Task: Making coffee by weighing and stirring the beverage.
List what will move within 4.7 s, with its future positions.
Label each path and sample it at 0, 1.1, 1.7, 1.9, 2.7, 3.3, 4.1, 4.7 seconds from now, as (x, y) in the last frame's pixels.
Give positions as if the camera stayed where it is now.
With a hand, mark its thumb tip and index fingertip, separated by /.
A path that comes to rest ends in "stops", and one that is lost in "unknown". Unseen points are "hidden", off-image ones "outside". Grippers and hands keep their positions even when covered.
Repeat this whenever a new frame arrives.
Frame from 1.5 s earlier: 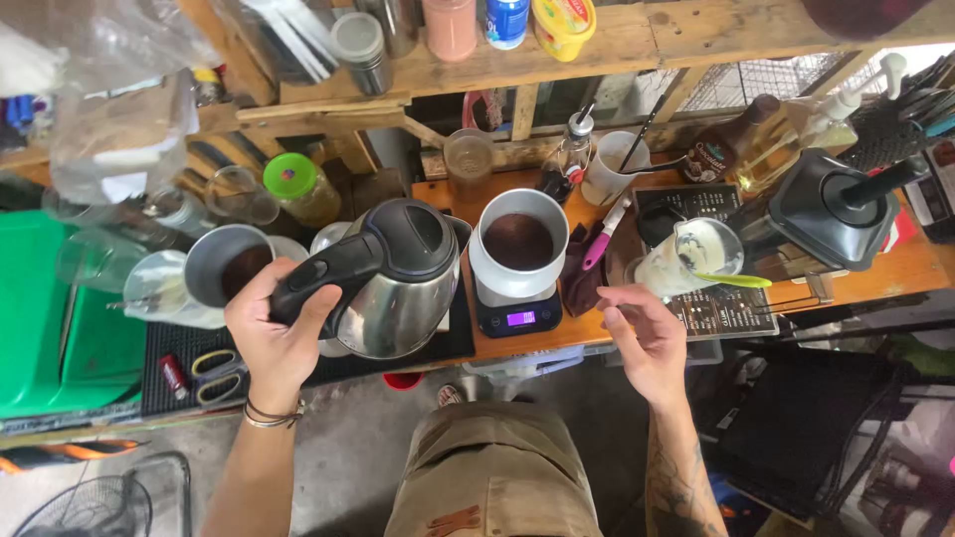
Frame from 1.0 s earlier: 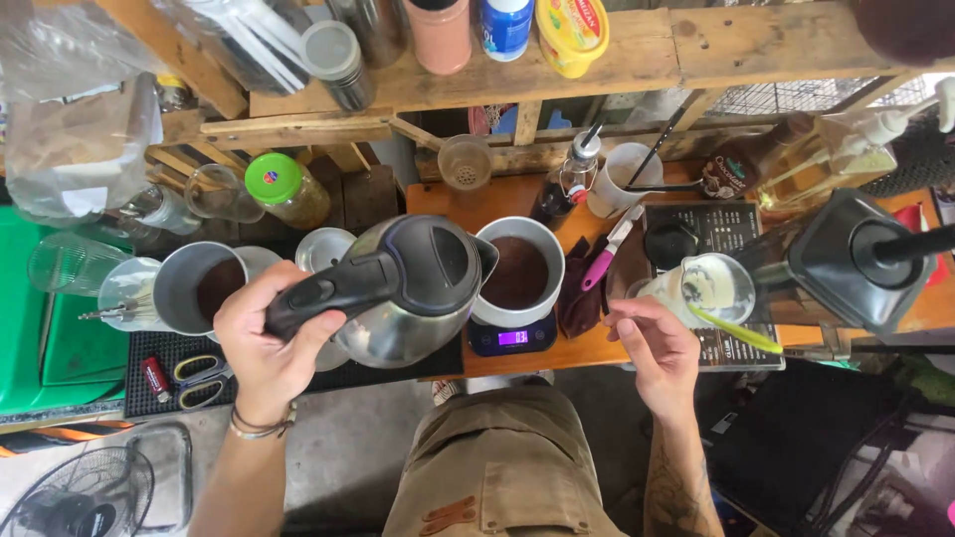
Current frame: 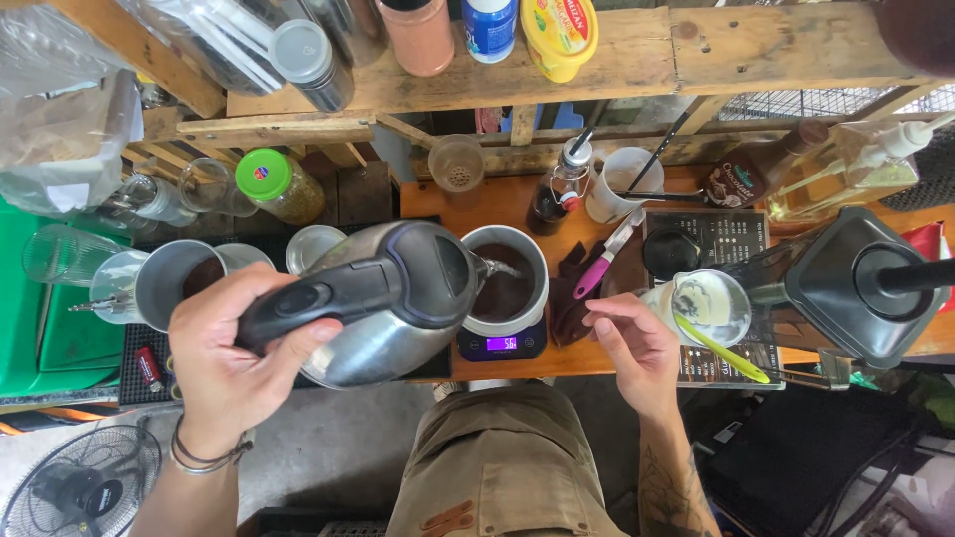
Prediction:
steel electric kettle with black handle: (388, 303) (360, 331) (324, 336) (333, 346) (346, 309) (357, 335) (296, 363) (260, 437)
left hand: (338, 319)/(300, 293) (317, 350)/(286, 327) (276, 356)/(238, 342) (283, 371)/(246, 351) (294, 328)/(254, 316) (314, 355)/(278, 334) (210, 460)/(218, 461) (223, 524)/(216, 502)
right hand: (597, 324)/(591, 307) (594, 322)/(588, 303) (596, 318)/(588, 301) (597, 320)/(588, 301) (602, 318)/(594, 302) (601, 320)/(595, 302) (644, 229)/(647, 206) (711, 163)/(718, 161)

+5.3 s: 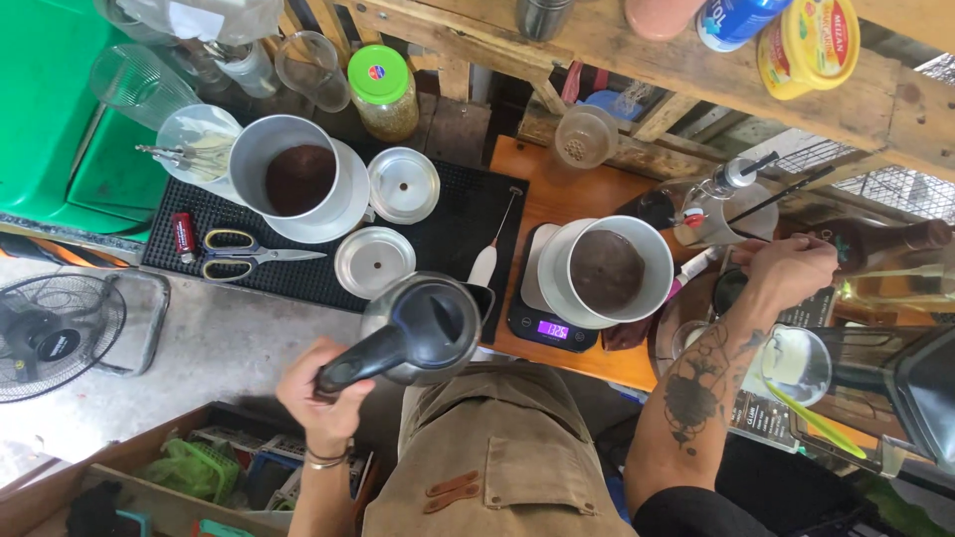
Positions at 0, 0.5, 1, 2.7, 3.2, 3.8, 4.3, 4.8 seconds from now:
steel electric kettle with black handle: (421, 328) (439, 325) (457, 274) (465, 285) stops
long metal stirring spoon: (751, 237) (751, 240) (760, 245) hidden (791, 323) (766, 308) (694, 275) (713, 259)
round aluminium filter lid: (375, 263) (375, 263) (375, 263) (414, 204) (428, 176) (497, 176) stops
left hand: (375, 380)/(350, 360) (398, 369)/(375, 361) (415, 319)/(392, 311) (376, 219)/(384, 184) (421, 140)/(420, 139) (506, 342)/(506, 343) (576, 400)/(577, 358) (573, 384)/(561, 315)

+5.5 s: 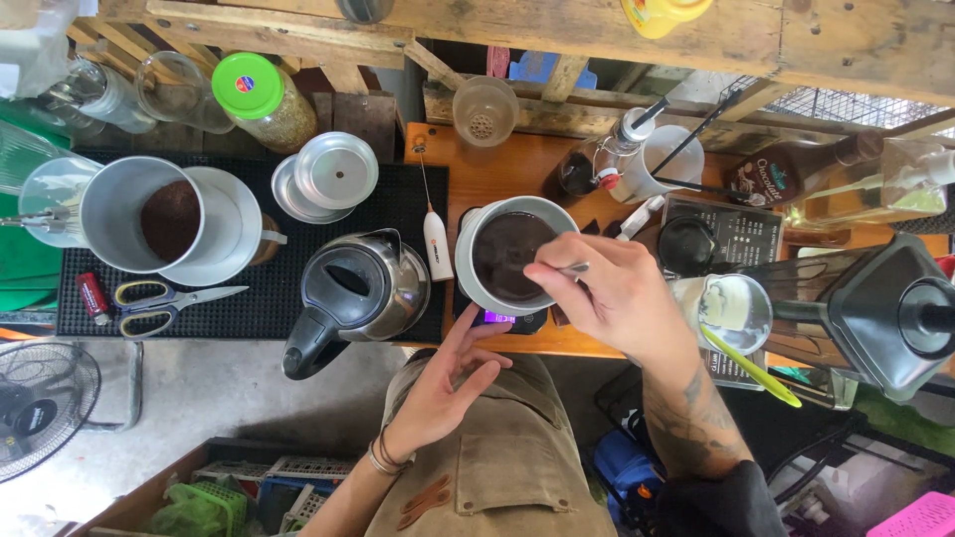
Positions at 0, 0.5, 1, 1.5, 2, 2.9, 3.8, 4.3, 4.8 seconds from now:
long metal stirring spoon: (552, 272) (555, 269) (554, 258) (555, 275) (529, 248) (535, 236) (522, 281) (542, 228) (566, 269)
right hand: (532, 275)/(550, 268) (547, 270)/(563, 265) (546, 263)/(568, 259) (540, 279)/(563, 277) (514, 257)/(532, 246) (536, 239)/(542, 224) (505, 297)/(522, 282) (536, 234)/(549, 221) (580, 262)/(581, 257)

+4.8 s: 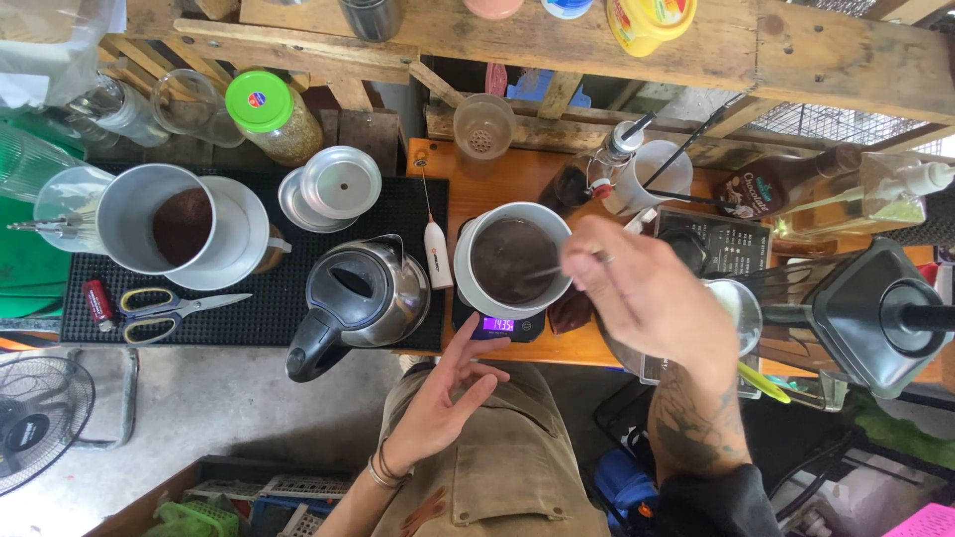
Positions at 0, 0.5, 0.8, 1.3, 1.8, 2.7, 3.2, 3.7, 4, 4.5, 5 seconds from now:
long metal stirring spoon: (558, 268) (530, 231) (559, 220) (532, 286) (518, 242) (512, 270) (546, 228) (505, 265) (519, 230) (563, 255) (499, 254)
right hand: (572, 261)/(573, 257) (532, 235)/(536, 226) (568, 214)/(583, 203) (522, 297)/(538, 286) (501, 254)/(513, 242) (492, 293)/(503, 277) (558, 233)/(565, 224) (512, 280)/(517, 269) (518, 243)/(526, 225) (559, 266)/(579, 258) (484, 276)/(499, 255)

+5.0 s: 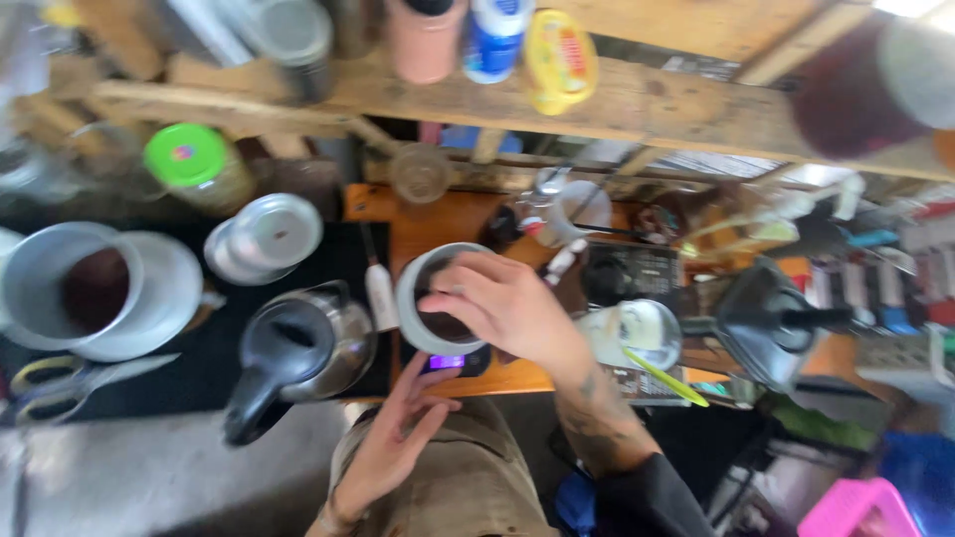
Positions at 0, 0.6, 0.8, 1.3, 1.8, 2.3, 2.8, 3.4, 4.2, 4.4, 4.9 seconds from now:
long metal stirring spoon: (445, 292) (480, 291) (466, 314) (474, 273) (456, 315) (483, 269) (465, 284) (470, 294) (474, 284) (476, 272) (472, 270)
left hand: (444, 412)/(428, 350) (385, 395)/(374, 339) (404, 397)/(395, 342) (431, 408)/(418, 348) stops
right hand: (431, 314)/(444, 294) (467, 313)/(481, 302) (453, 345)/(456, 328) (456, 283)/(478, 273) (433, 337)/(452, 322) (469, 267)/(491, 266) (443, 298)/(461, 290) (448, 305)/(467, 302) (454, 292)/(469, 290) (462, 277)/(482, 275) (460, 274)/(475, 275)

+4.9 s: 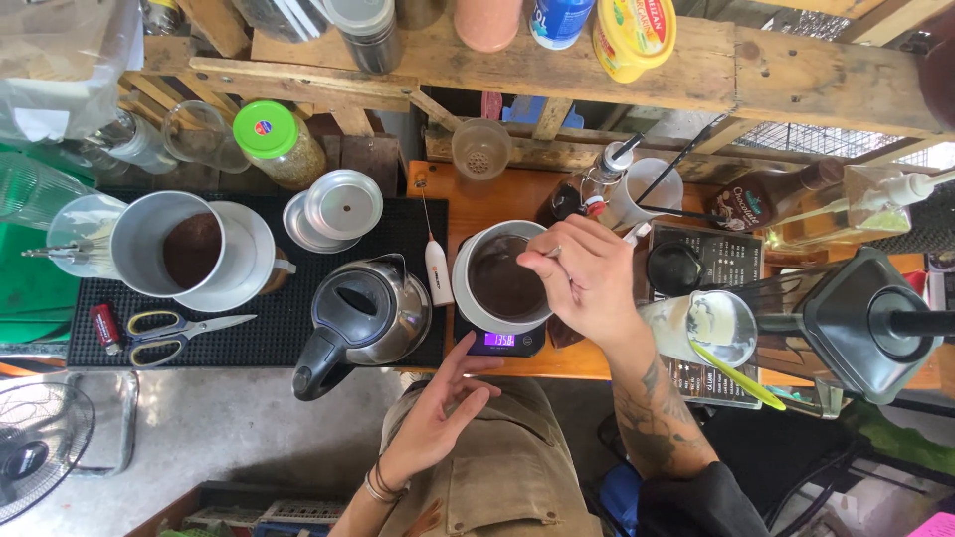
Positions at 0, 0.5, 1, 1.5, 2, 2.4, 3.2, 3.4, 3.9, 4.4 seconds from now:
long metal stirring spoon: (534, 255) (542, 259) (545, 264) (535, 253) (541, 254) (541, 259) (532, 262) (530, 260) (579, 275) (590, 306)
left hand: (484, 395)/(473, 334) (482, 396)/(471, 334) (481, 396)/(469, 335) (483, 397)/(472, 337) (480, 397)/(471, 336) (480, 403)/(473, 340) (454, 431)/(464, 365) (442, 433)/(457, 368) (436, 438)/(454, 376) (432, 450)/(456, 396)
right hand: (521, 259)/(538, 260) (528, 257)/(547, 262) (529, 262)/(542, 268) (518, 256)/(532, 259) (529, 253)/(542, 260) (528, 261)/(539, 265) (523, 261)/(537, 267) (531, 258)/(545, 267) (617, 273)/(603, 286) (693, 368)/(659, 341)

